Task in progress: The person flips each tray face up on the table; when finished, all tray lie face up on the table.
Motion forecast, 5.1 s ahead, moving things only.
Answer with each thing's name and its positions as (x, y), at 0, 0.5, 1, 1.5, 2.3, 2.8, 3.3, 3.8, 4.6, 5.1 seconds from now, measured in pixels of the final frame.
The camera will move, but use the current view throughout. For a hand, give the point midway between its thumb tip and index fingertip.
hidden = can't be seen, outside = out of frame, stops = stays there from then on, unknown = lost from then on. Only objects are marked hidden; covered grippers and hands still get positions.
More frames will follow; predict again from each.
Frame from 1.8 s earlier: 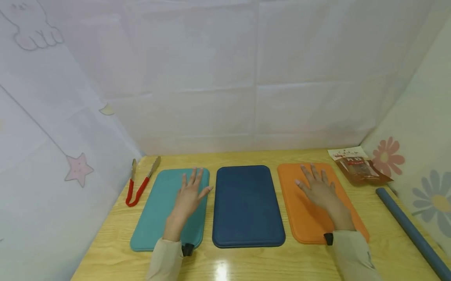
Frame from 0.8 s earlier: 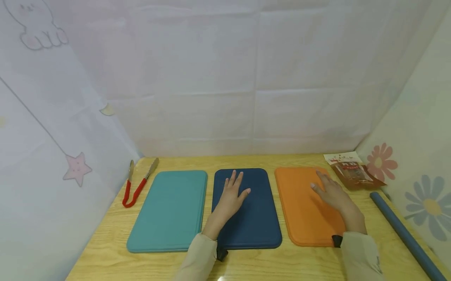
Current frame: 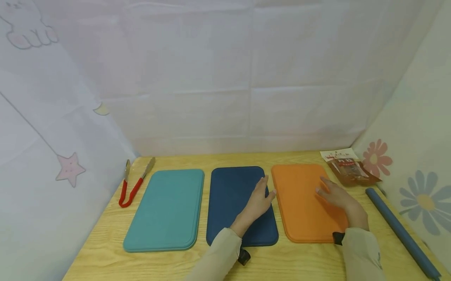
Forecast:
orange tray: (310, 202) (310, 202) (310, 202) (310, 201) (311, 203) (314, 200) (317, 200) (319, 197) (316, 192) (308, 187)
left hand: (266, 182) (277, 186) (283, 200) (285, 203) (287, 206) (287, 205) (290, 211) (302, 223) (302, 227) (298, 224)
right hand: (312, 185) (316, 188) (317, 193) (320, 197) (331, 192) (335, 184) (337, 179) (338, 170) (329, 161) (315, 155)

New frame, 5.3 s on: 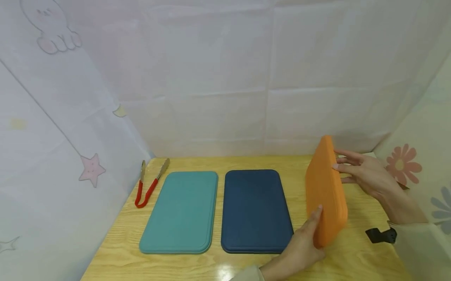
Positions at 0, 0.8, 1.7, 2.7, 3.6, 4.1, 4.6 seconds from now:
orange tray: (326, 191) (310, 187) (307, 196) (317, 204) (327, 206) (330, 205) (331, 205)
left hand: (317, 228) (307, 212) (299, 200) (285, 190) (287, 198) stops
right hand: (329, 157) (301, 153) (289, 164) (338, 208) (350, 201) (354, 200) (337, 192)

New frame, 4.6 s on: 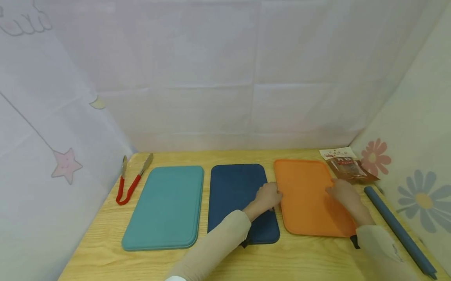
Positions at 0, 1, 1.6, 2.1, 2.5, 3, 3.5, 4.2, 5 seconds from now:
dark blue tray: (242, 202) (242, 202) (242, 202) (242, 198) (241, 198) (242, 195) (243, 194) (243, 191) (241, 188)
left hand: (272, 193) (211, 198) (211, 199) (210, 199) (213, 204) (219, 224) (221, 230) (227, 229) (230, 221)
right hand: (318, 185) (259, 199) (262, 195) (267, 185) (264, 182) (261, 177) (260, 173) (251, 163) (240, 159)

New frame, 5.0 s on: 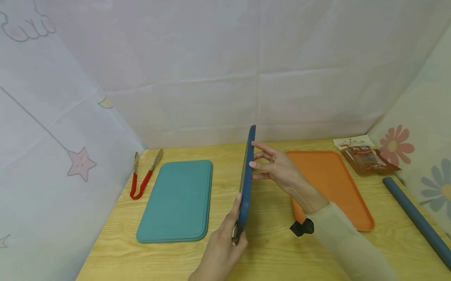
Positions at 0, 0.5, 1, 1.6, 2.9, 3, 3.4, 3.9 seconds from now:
dark blue tray: (245, 183) (241, 180) (229, 184) (229, 189) (249, 189) stops
left hand: (236, 216) (235, 207) (204, 200) (188, 193) (213, 189) (214, 189) (214, 191) (209, 188)
right hand: (245, 154) (242, 152) (251, 190) (253, 196) (273, 183) (274, 183) (276, 184) (271, 180)

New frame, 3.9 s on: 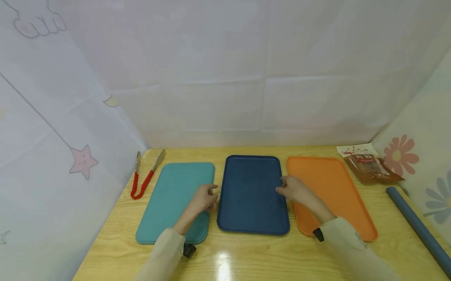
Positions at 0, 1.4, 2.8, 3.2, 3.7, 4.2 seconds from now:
teal tray: (178, 202) (179, 202) (183, 199) (185, 197) (188, 195) (192, 192)
left hand: (211, 190) (152, 197) (161, 208) (162, 223) (168, 227) (174, 228)
right hand: (273, 185) (197, 194) (204, 178) (205, 175) (205, 172) (203, 164)

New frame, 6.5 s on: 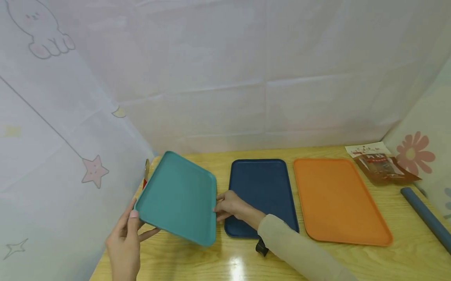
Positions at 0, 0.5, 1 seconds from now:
left hand: (131, 203) (145, 191) unknown

